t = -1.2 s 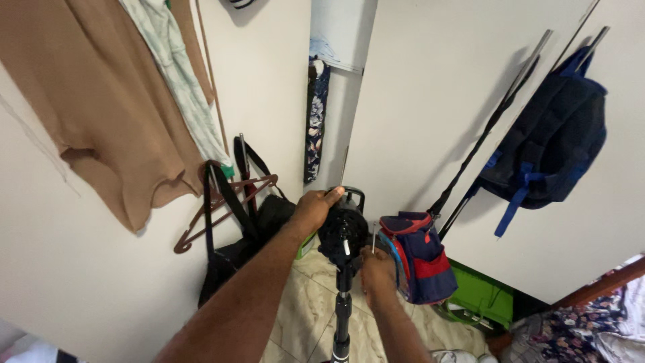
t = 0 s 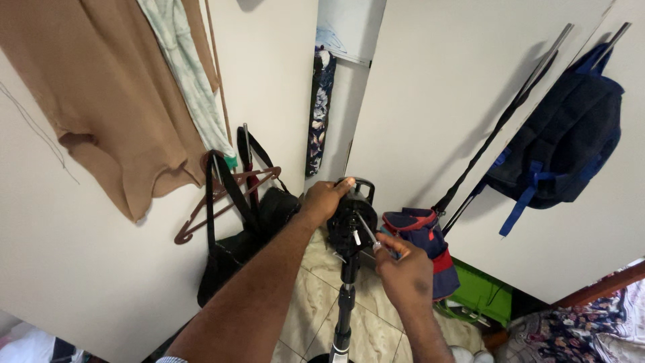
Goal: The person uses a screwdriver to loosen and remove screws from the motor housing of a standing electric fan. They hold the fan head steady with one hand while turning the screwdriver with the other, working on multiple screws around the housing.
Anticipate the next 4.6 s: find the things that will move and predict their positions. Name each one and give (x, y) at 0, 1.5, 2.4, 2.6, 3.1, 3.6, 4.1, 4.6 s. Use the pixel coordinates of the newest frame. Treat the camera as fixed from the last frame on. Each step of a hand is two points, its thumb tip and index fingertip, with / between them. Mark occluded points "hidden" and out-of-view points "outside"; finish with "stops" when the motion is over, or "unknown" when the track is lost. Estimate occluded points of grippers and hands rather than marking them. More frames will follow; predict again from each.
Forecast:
purple-handled screwdriver: (374, 240) (377, 238) (378, 239) (378, 245) (400, 327) outside outside outside
left hand: (354, 180)/(344, 194) (359, 181)/(349, 198) (361, 187)/(348, 204) (363, 191)/(348, 208) (374, 244)/(356, 250) (401, 308)/(383, 295) (402, 340)/(389, 323) (396, 345)/(379, 327)
right hand: (377, 247)/(381, 237) (385, 241)/(383, 234) (383, 242)/(385, 238) (381, 252)/(382, 242) (405, 341)/(402, 325) outside outside outside

